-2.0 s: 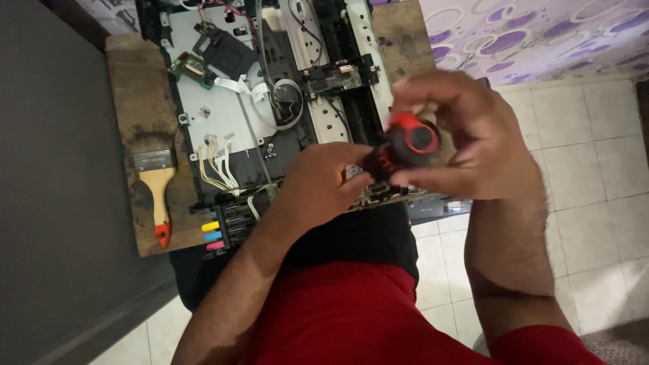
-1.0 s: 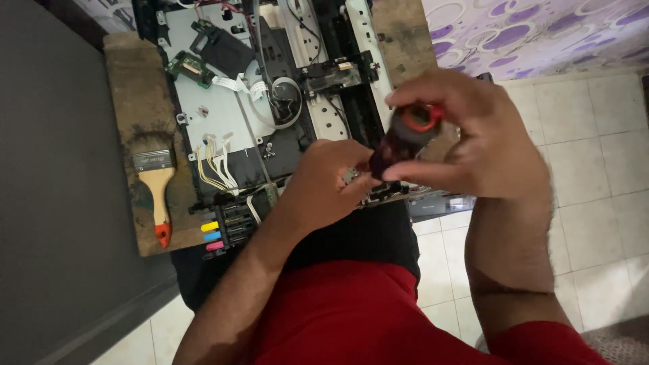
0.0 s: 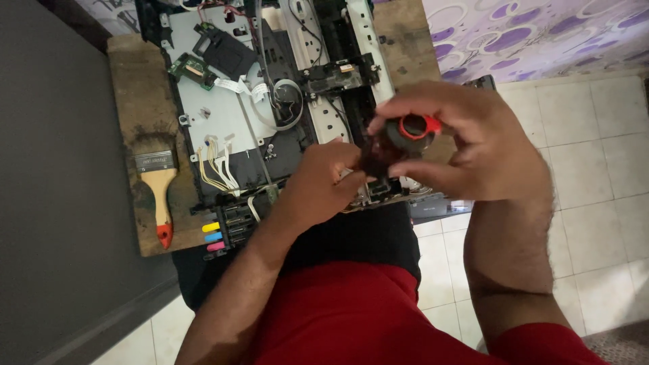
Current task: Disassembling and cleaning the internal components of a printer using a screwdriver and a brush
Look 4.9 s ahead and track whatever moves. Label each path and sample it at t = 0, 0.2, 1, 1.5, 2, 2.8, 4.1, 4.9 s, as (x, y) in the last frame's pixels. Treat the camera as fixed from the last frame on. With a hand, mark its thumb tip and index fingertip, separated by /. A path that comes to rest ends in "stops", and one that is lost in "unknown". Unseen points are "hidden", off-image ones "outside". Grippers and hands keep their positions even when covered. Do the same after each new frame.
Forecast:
black and red multi-bit screwdriver: (396, 144) (403, 141) (414, 133) (413, 139) (409, 126) (388, 142) (409, 138) (403, 141)
left hand: (362, 170)/(358, 181) (379, 167)/(359, 169) (377, 167)/(389, 158) (383, 169)/(380, 162) (382, 177)/(373, 159) (371, 168)/(368, 171) (373, 167)/(374, 171) (368, 169)/(371, 174)
right hand: (387, 176)/(386, 109) (360, 183)/(387, 101) (374, 168)/(401, 98) (367, 178)/(387, 98) (354, 148)/(404, 98) (372, 181)/(377, 110) (368, 161)/(407, 113) (375, 189)/(394, 116)

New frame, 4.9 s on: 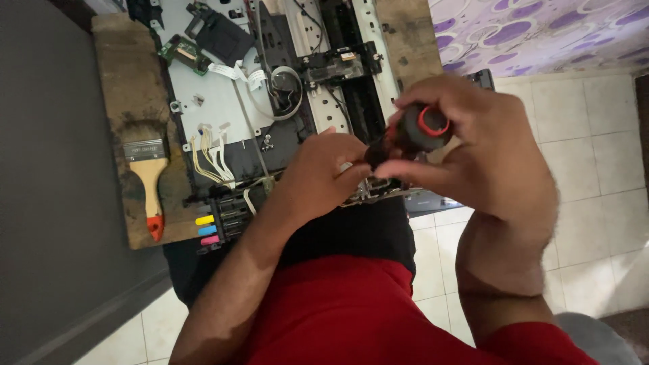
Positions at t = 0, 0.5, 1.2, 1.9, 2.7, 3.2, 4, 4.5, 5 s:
black and red multi-bit screwdriver: (410, 136) (404, 134) (419, 143) (511, 148) (540, 162) (537, 214) (538, 197) (487, 207) (486, 213)
left hand: (369, 163)/(372, 169) (362, 161)/(367, 167) (244, 168)/(249, 151) (238, 151)/(239, 133) (239, 148)/(236, 149) (396, 234)/(395, 235) (367, 190)/(369, 188) (360, 184)/(359, 176) (357, 177)/(358, 172)
right hand: (378, 184)/(402, 109) (370, 182)/(405, 98) (367, 179)/(397, 124) (470, 139)/(470, 128) (562, 178)/(502, 132) (561, 258)/(503, 184) (559, 235)/(488, 175) (455, 237)/(417, 194) (436, 232)/(411, 192)

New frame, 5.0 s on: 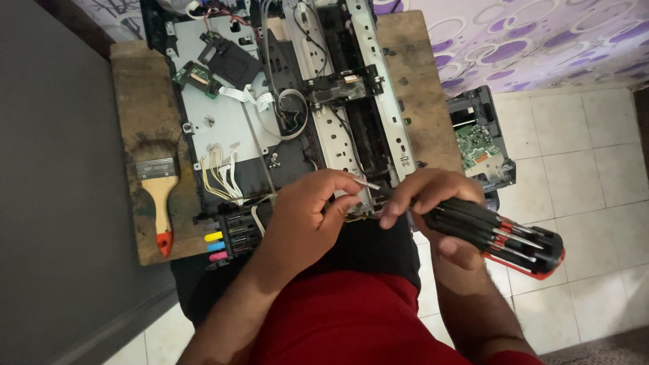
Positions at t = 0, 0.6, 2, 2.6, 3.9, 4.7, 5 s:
black and red multi-bit screwdriver: (485, 230) (498, 238) (481, 244) (467, 234) (440, 214) (427, 206) (433, 189)
left hand: (360, 196)/(361, 190) (354, 190)/(355, 184) (375, 228)/(388, 201) (368, 226)/(384, 184) (366, 216)/(375, 171) (365, 217)/(374, 178) (363, 214)/(376, 181)
right hand: (437, 249)/(412, 210) (448, 253)/(419, 222) (409, 247)/(410, 231) (401, 244)/(400, 231) (388, 231)/(389, 175) (387, 235)/(446, 135) (418, 193)/(432, 149)

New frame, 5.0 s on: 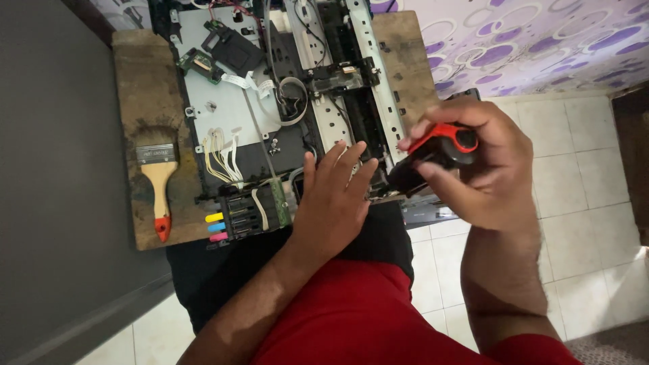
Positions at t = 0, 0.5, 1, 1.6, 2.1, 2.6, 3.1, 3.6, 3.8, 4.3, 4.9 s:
black and red multi-bit screwdriver: (431, 156) (432, 161) (428, 157) (430, 180) (436, 174) (434, 169) (437, 177) (438, 168) (430, 171) (434, 173) (430, 165)
left hand: (361, 196)/(374, 163) (363, 199)/(369, 185) (364, 197)/(372, 184) (366, 197)/(366, 196) (367, 196)/(367, 194) (364, 197)/(368, 195) (364, 198)/(367, 197) (364, 198)/(368, 196) stops
right hand: (416, 162)/(430, 117) (408, 197)/(412, 126) (394, 185)/(411, 121) (409, 211)/(411, 141) (403, 210)/(423, 128) (415, 201)/(420, 110) (430, 200)/(417, 147) (406, 208)/(436, 126) (424, 197)/(421, 143) (406, 214)/(424, 136) (421, 189)/(421, 127)

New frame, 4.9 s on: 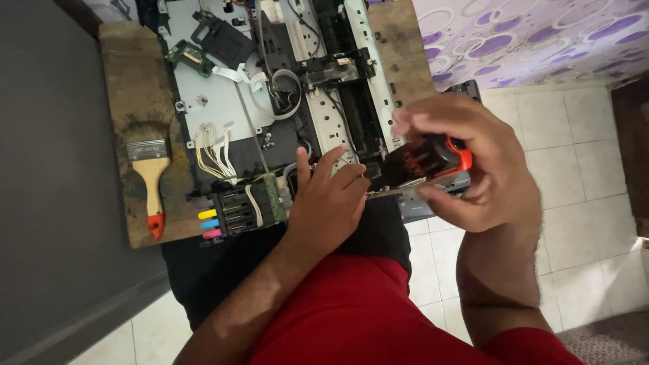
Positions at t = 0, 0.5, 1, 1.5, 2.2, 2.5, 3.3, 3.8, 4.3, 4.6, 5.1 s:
black and red multi-bit screwdriver: (426, 160) (429, 168) (427, 168) (432, 163) (429, 174) (431, 170) (428, 176) (423, 178) (420, 167) (418, 167) (419, 174)
left hand: (363, 194)/(366, 187) (361, 192)/(364, 189) (361, 195)/(365, 188) (362, 193)/(364, 189) (359, 194)/(363, 191) (361, 193)/(364, 190) (359, 192)/(362, 189) (359, 191)/(362, 191) (361, 191)/(362, 191) (359, 192)/(362, 189) (352, 201)/(370, 169)
right hand: (417, 185)/(416, 121) (415, 186)/(419, 133) (409, 203)/(415, 132) (397, 202)/(423, 118) (410, 210)/(418, 138) (412, 206)/(418, 117) (418, 201)/(420, 131) (414, 202)/(412, 153) (401, 193)/(410, 144) (391, 187)/(417, 141) (389, 202)/(438, 132)

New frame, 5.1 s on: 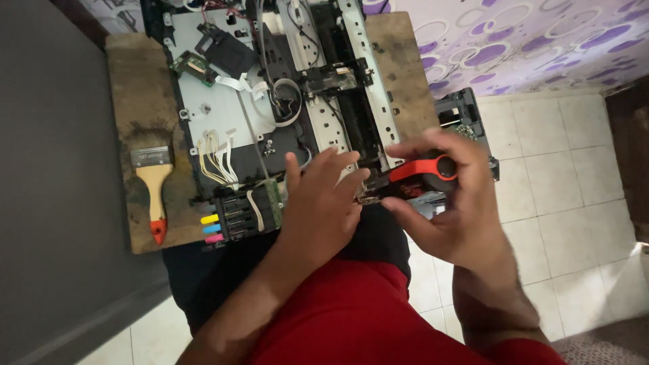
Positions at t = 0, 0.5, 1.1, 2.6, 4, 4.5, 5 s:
black and red multi-bit screwdriver: (414, 177) (459, 179) (156, 104) (123, 89) stops
left hand: (350, 205)/(367, 173) (336, 217)/(344, 193) (168, 152)/(155, 145) (190, 259)/(190, 253) (187, 242)/(200, 250) (195, 252)/(208, 258) (217, 261)/(221, 247)
right hand: (384, 204)/(430, 136) (413, 210)/(462, 144) (388, 221)/(411, 136) (447, 132)/(428, 113) (462, 130)/(454, 121) (465, 132)/(456, 119) (474, 134)/(461, 126)

